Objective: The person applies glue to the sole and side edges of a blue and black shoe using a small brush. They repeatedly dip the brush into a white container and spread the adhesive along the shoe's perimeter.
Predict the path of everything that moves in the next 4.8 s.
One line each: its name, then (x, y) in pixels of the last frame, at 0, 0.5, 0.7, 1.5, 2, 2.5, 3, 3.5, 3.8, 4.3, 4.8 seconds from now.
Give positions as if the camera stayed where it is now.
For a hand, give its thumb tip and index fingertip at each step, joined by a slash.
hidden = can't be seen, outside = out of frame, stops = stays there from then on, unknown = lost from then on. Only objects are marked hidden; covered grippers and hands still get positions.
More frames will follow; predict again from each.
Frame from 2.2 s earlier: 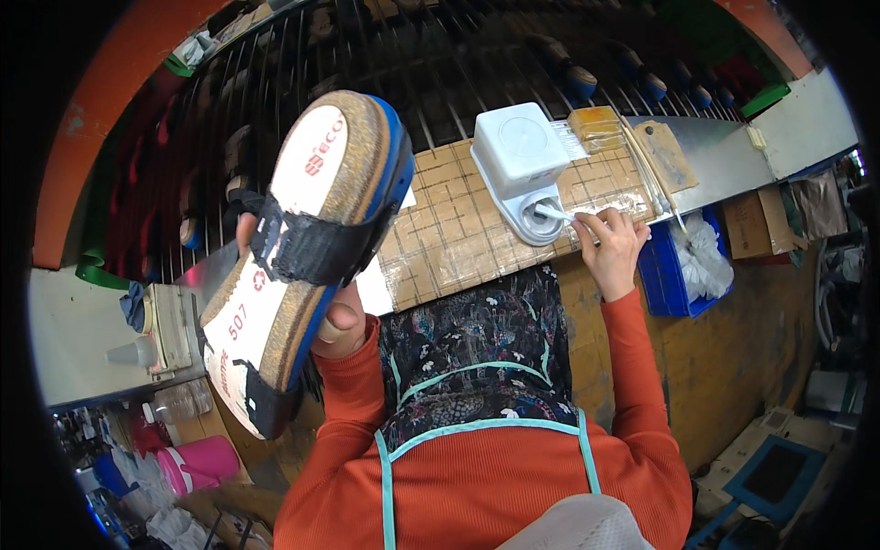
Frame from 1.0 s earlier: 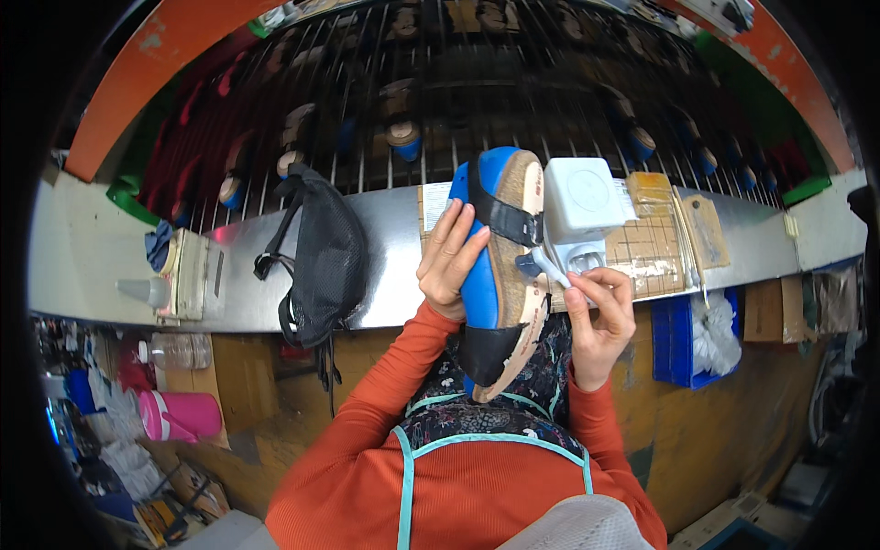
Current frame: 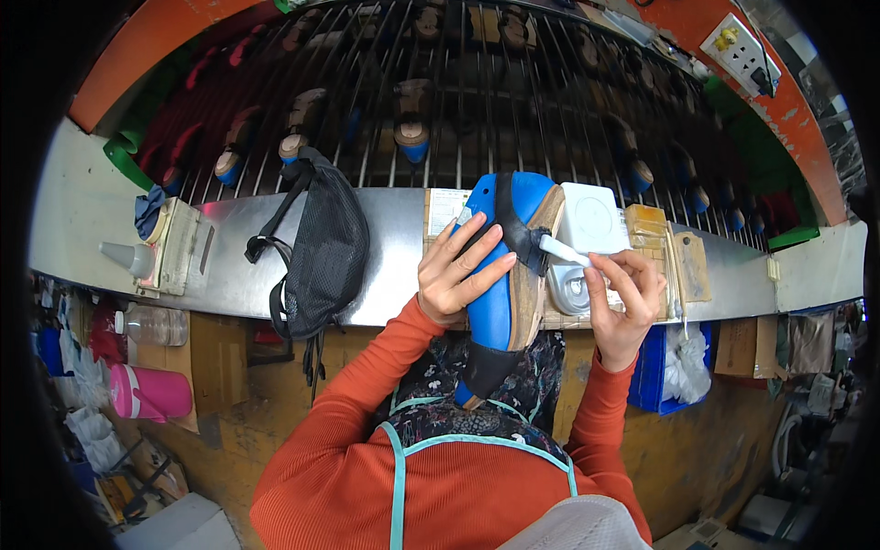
blue and black sandal with cork sole: (509, 282) (515, 289) (519, 292) (519, 284) (498, 260) (502, 272) (504, 275) (509, 273) (505, 266) (499, 256) (493, 252)
small white glue brush: (568, 253) (580, 258) (579, 269) (572, 282) (556, 322) (553, 277) (561, 268) (560, 280) (555, 292) (547, 315) (564, 304)
left hand: (499, 273)/(513, 255) (509, 280)/(524, 262) (515, 286)/(528, 263) (512, 259)/(515, 236) (487, 237)/(492, 217) (492, 255)/(508, 241) (496, 256)/(516, 246) (500, 252)/(519, 241) (496, 244)/(514, 230) (491, 232)/(502, 211) (486, 228)/(482, 197)
right hand: (586, 273)/(593, 258) (598, 278)/(609, 264) (596, 285)/(606, 272) (593, 296)/(601, 281) (566, 336)/(570, 322) (562, 300)/(574, 286) (573, 293)/(589, 279) (578, 297)/(585, 283) (572, 307)/(579, 295) (557, 330)/(567, 318) (562, 321)/(568, 307)

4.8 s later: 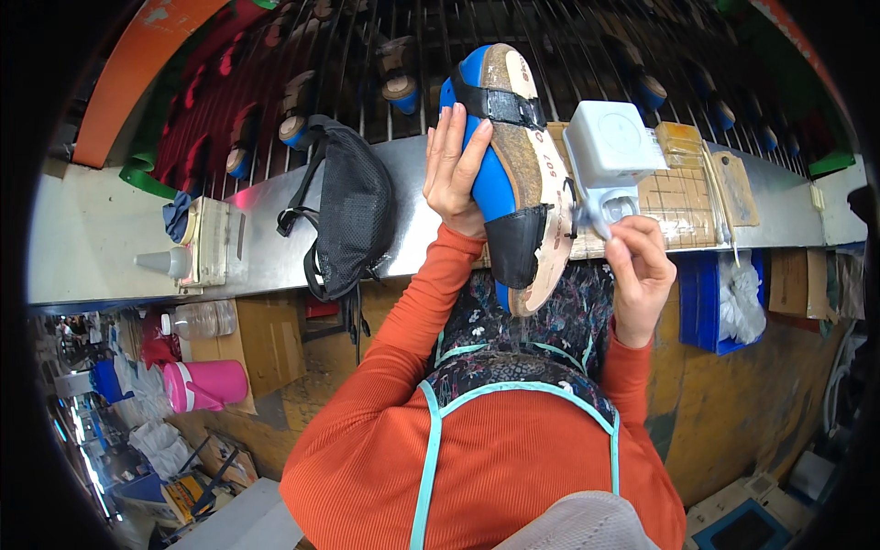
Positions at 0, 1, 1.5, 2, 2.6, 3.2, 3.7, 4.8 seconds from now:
blue and black sandal with cork sole: (514, 176) (502, 159) (506, 154) (504, 160) (497, 161) (535, 170) (544, 195) (523, 254)
small white glue brush: (600, 224) (575, 203) (584, 229) (580, 241) (571, 214) (583, 186) (568, 191) (586, 236)
left hand: (504, 154)/(491, 121) (488, 145)/(477, 110) (491, 138)/(478, 96) (486, 154)/(473, 107) (480, 153)/(466, 108) (520, 176)/(507, 129) (548, 277)/(554, 218) (522, 330)/(557, 278)
right hand: (599, 243)/(604, 227) (589, 220)/(594, 205) (594, 235)/(600, 220) (590, 259)/(594, 242) (585, 227)/(591, 210) (598, 199)/(599, 179) (586, 197)/(584, 178) (603, 241)/(604, 226)

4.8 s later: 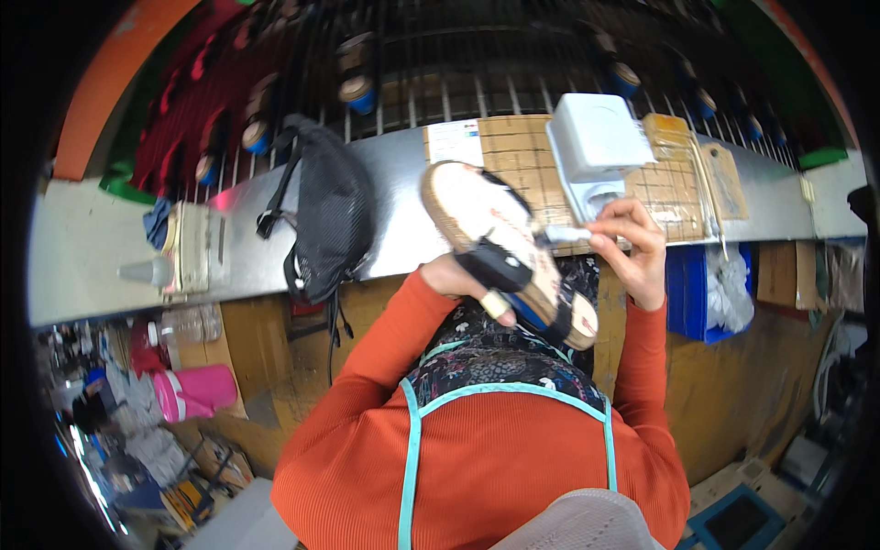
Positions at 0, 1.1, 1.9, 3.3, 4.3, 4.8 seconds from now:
blue and black sandal with cork sole: (506, 253) (460, 209) (505, 216) (507, 231) (480, 219) (479, 201)
small white glue brush: (571, 234) (611, 220) (546, 169) (560, 198) (521, 206) (527, 231)
left hand: (506, 330)/(541, 276) (399, 175)/(450, 160) (487, 211)/(502, 195) (465, 167)/(514, 170) (442, 177)/(481, 194) (440, 152)/(478, 160)
right hand: (588, 238)/(589, 224) (619, 230)/(619, 227) (567, 192)/(573, 173) (579, 217)/(584, 201) (537, 223)/(542, 205) (544, 240)/(547, 226)

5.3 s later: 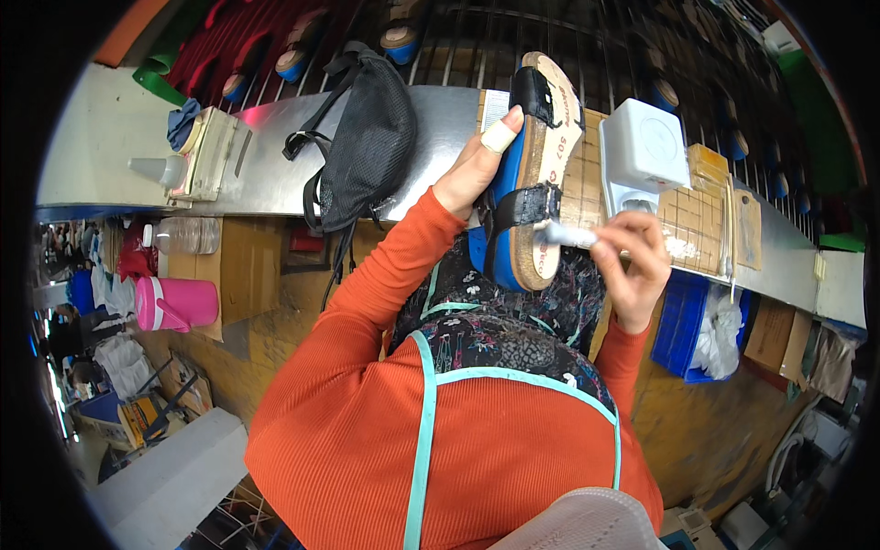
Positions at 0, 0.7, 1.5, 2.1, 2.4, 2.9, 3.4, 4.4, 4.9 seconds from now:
blue and black sandal with cork sole: (529, 173) (509, 169) (509, 167) (524, 207) (514, 238) (526, 285) (531, 293) (534, 171) (512, 123)
small white glue brush: (573, 236) (570, 252) (568, 235) (574, 247) (557, 250) (542, 256) (546, 253) (593, 152) (614, 211)
left hand: (515, 109)/(548, 128) (497, 121)/(516, 133) (495, 112)/(517, 123) (527, 131)/(558, 150) (533, 186)/(578, 210) (545, 227)/(588, 302) (533, 308)/(549, 247) (497, 125)/(547, 142) (477, 89)/(548, 124)
right hand: (590, 243)/(597, 227) (583, 266)/(588, 252) (581, 247)/(589, 232) (594, 255)/(600, 236) (579, 249)/(580, 232) (566, 247)/(562, 229) (569, 245)/(564, 226) (618, 181)/(627, 168) (619, 219)/(601, 210)

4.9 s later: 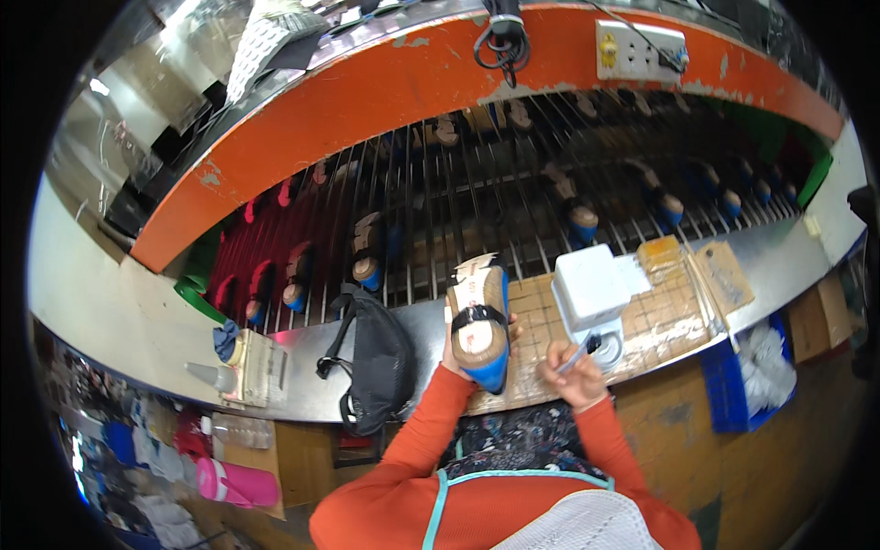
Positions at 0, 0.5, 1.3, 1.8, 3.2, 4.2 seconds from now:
blue and black sandal with cork sole: (480, 319) (469, 235) (445, 242) stops
small white glue brush: (575, 357) (576, 353) (635, 257) hidden (631, 332) (622, 343)
blue and black sandal with cork sole: (573, 205) (573, 205) (573, 205) (573, 205) (514, 367) (379, 357)
left hand: (448, 299)/(509, 306) (432, 247)/(466, 240) (490, 271)/(528, 260) (506, 266)/(537, 255) (495, 401)/(521, 344) (392, 387)/(357, 335)
right hand: (581, 361)/(564, 362) (577, 359)/(568, 360) (633, 264)/(629, 297) (571, 177)/(594, 172) (625, 344)/(617, 349) (639, 351)/(641, 348)

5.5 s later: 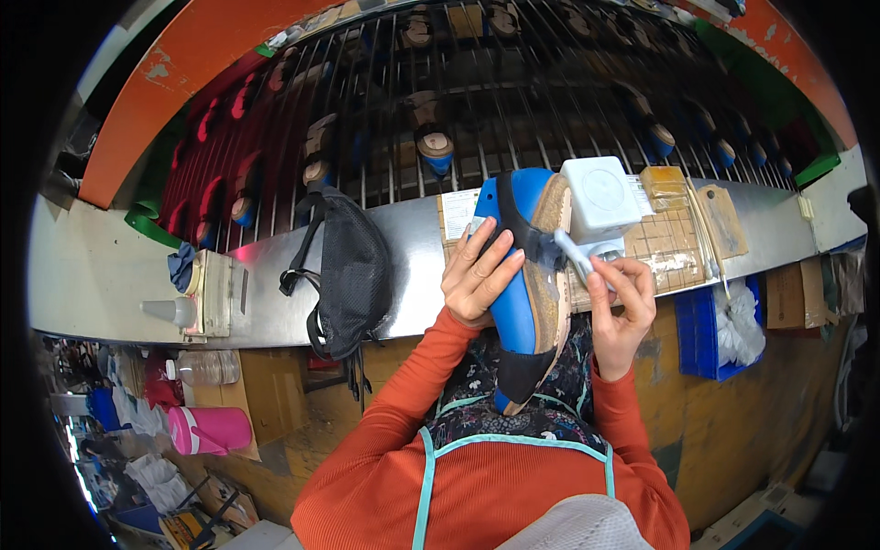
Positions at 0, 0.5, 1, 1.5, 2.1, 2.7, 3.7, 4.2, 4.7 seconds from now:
small white glue brush: (577, 256) (587, 232) (584, 247) (597, 243) (589, 272) (581, 302) (568, 255) (560, 265) (554, 296)
blue and black sandal with cork sole: (529, 286) (532, 282) (535, 276) (538, 279) (533, 272) (523, 250) (517, 268) (500, 257) (488, 255)
left hand: (521, 273)/(521, 251) (520, 273)/(523, 252) (514, 258)/(528, 242) (524, 261)/(541, 245) (519, 253)/(534, 237) (500, 234)/(499, 217) (498, 253)/(512, 241) (492, 245)/(504, 234) (481, 238)/(490, 223)
right hand: (589, 276)/(595, 257) (609, 253)/(613, 234) (611, 262)/(612, 243) (620, 261)/(624, 243) (619, 272)/(619, 254) (589, 315)/(589, 300) (588, 278)/(600, 259) (596, 276)/(594, 259) (577, 306)/(579, 290)

